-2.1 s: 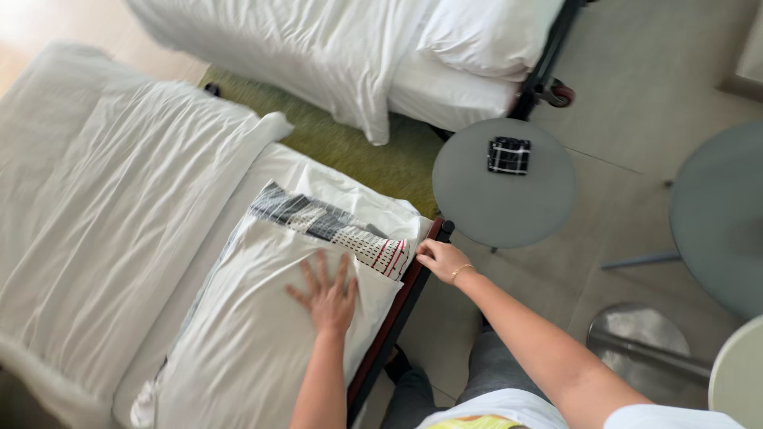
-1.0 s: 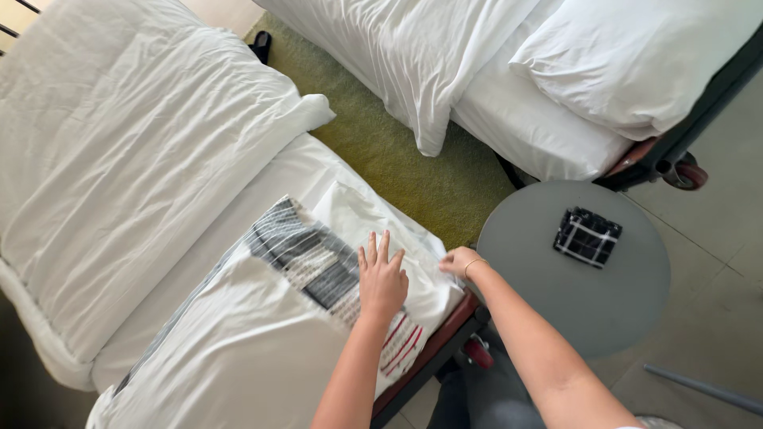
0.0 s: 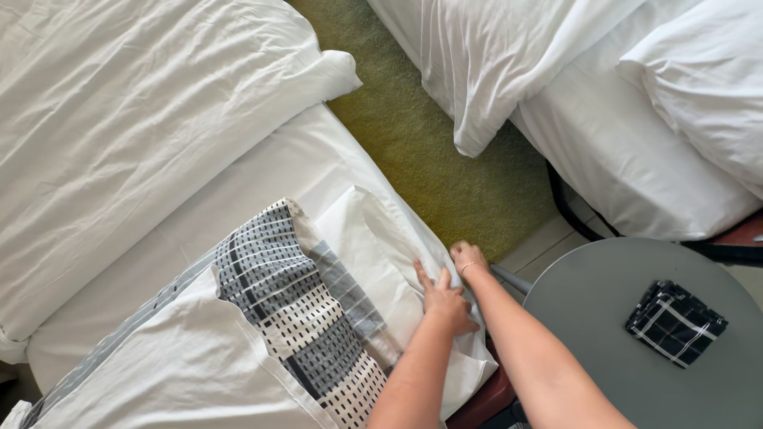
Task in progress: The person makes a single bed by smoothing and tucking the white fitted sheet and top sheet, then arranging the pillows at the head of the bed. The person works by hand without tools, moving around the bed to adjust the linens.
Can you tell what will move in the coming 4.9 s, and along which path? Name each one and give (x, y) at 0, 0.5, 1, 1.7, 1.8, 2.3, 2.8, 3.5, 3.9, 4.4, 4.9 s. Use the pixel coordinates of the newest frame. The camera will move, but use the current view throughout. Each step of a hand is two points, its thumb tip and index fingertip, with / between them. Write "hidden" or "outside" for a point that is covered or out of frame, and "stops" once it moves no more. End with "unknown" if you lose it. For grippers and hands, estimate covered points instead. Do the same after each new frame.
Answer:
white fitted sheet: (256, 191) outside stops
white top sheet: (131, 119) (131, 119) (131, 119) (131, 119) (131, 119) (131, 119) (131, 119) (131, 119) outside outside outside
left hand: (474, 331)/(464, 309) outside outside outside outside outside outside outside outside (47, 330)/(61, 325) (61, 421)/(93, 395)
right hand: (452, 249)/(453, 247) (391, 277)/(398, 253) outside outside outside outside/(84, 359) outside outside outside (20, 278)/(40, 278) outside

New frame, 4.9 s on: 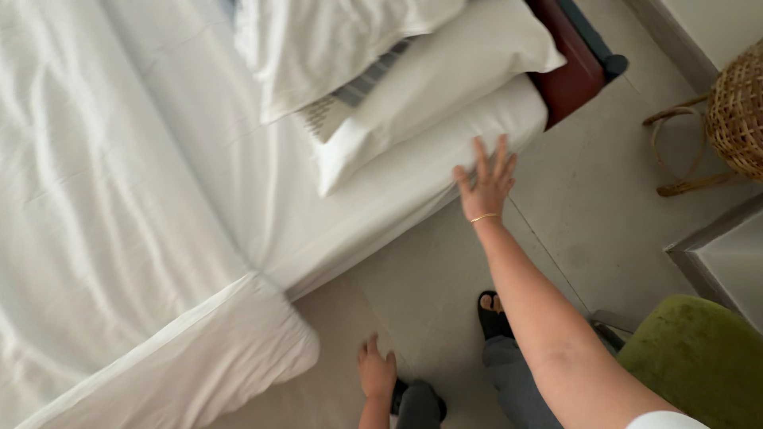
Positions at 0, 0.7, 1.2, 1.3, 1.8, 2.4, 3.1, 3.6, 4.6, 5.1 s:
white fitted sheet: (280, 191) (259, 234) (261, 239) (264, 229) (296, 182) (284, 207) (312, 172) (302, 160) (289, 176) (288, 160)
left hand: (391, 353)/(372, 333) (381, 202)/(373, 174) (400, 187)/(425, 164) (407, 178)/(432, 156) (463, 134)/(473, 124) (455, 141)/(465, 119) (387, 176)/(388, 157) (277, 244)/(294, 230) (281, 261)/(282, 230) (261, 260)/(265, 251)
right hand: (449, 172)/(474, 141) (449, 164)/(447, 166) (450, 162)/(444, 171) (449, 162)/(444, 168) (455, 126)/(481, 114) (443, 125)/(448, 116) (449, 135)/(466, 140) (465, 131)/(449, 137) (458, 142)/(436, 153) (362, 199)/(359, 194)

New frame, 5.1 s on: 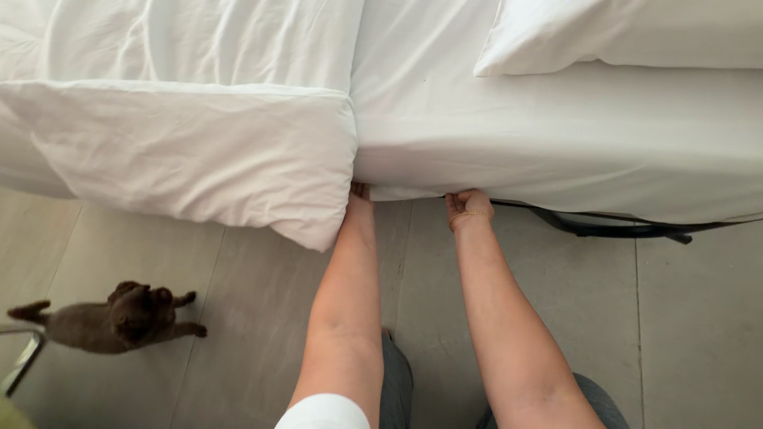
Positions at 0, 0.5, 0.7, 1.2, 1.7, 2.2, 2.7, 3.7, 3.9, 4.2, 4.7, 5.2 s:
white fitted sheet: (429, 107) (423, 107) (423, 103) (400, 114) stops
white top sheet: (185, 89) (185, 89) (185, 89) (185, 89) (224, 56) (269, 35) (213, 23) (163, 10) (174, 27) (206, 42) outside outside
left hand: (338, 177)/(348, 173) (334, 191)/(345, 181) (342, 198)/(347, 188) (388, 266)/(381, 260) (209, 209)/(194, 178) (200, 197)/(195, 174) (76, 216)/(92, 205) (33, 123)/(61, 117) (37, 136)/(68, 127) (45, 145)/(72, 150) outside outside
right hand: (463, 196)/(464, 189) (457, 194)/(457, 193) (430, 217)/(427, 240) (267, 197)/(230, 164) (336, 200)/(293, 182) (368, 200)/(335, 169) (243, 143)/(258, 144) (99, 160)/(120, 127) (109, 162)/(131, 133) (113, 78)/(137, 75) (120, 53)/(146, 38) (124, 62)/(162, 74)

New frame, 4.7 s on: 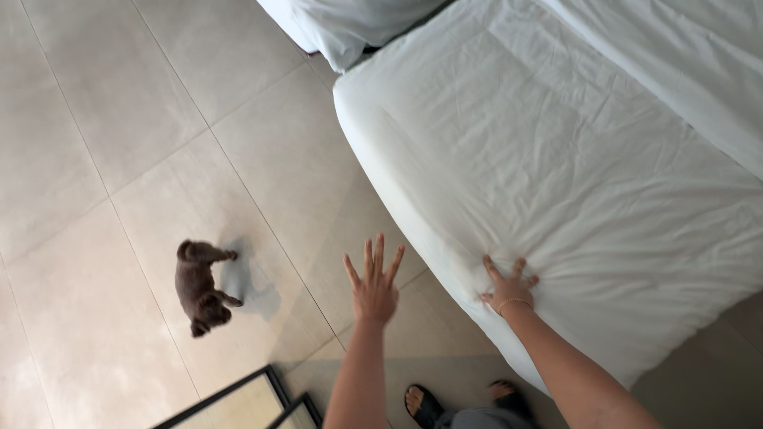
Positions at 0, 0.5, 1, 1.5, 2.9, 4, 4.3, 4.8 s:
white top sheet: (352, 21) (352, 21) (352, 21) (352, 21) (352, 21) outside outside outside
left hand: (388, 284)/(400, 245) (357, 107)/(377, 67) outside outside outside outside outside outside
right hand: (482, 294)/(487, 253) (492, 298)/(511, 272) (588, 125)/(571, 104) (563, 90)/(552, 90) outside outside outside outside

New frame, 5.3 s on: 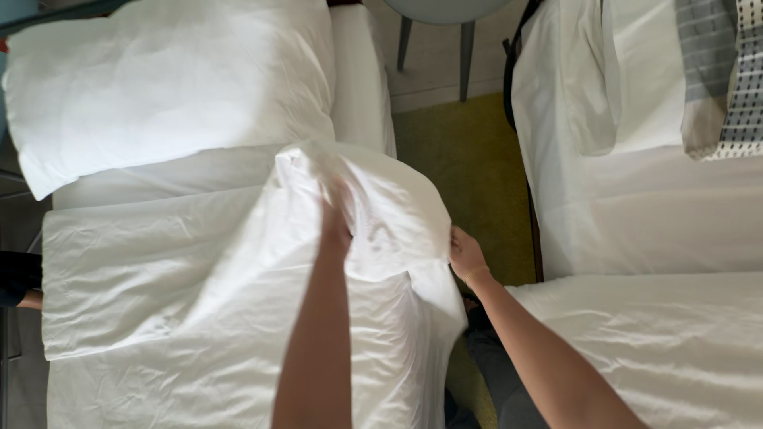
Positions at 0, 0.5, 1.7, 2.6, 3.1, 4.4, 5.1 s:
white top sheet: (227, 304) (230, 304) (354, 265) (238, 366) (233, 394) (281, 422) outside
left hand: (341, 181)/(345, 179) (413, 211)/(402, 208) (342, 150)/(324, 111) (444, 364)/(439, 368) (436, 354)/(429, 357) outside outside
right hand: (444, 241)/(440, 237) (417, 285)/(450, 232) (430, 264)/(433, 245) (385, 185)/(377, 189) (384, 313)/(388, 256) (358, 245)/(345, 214) outside

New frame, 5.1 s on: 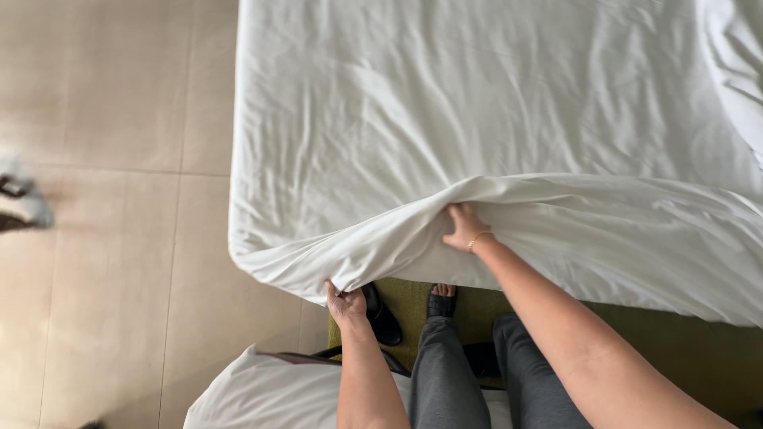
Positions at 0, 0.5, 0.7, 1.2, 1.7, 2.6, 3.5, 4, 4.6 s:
white top sheet: (501, 131) (499, 130) (517, 135) (572, 73) (637, 113) outside outside outside outside
left hand: (319, 277)/(327, 268) (310, 324)/(309, 325) (315, 325)/(295, 330) (502, 240)/(504, 219) (640, 360)/(641, 357) outside outside outside outside
right hand: (443, 237)/(449, 199) (492, 260)/(487, 245) (513, 335)/(509, 328) (704, 255)/(739, 257) outside outside outside outside outside

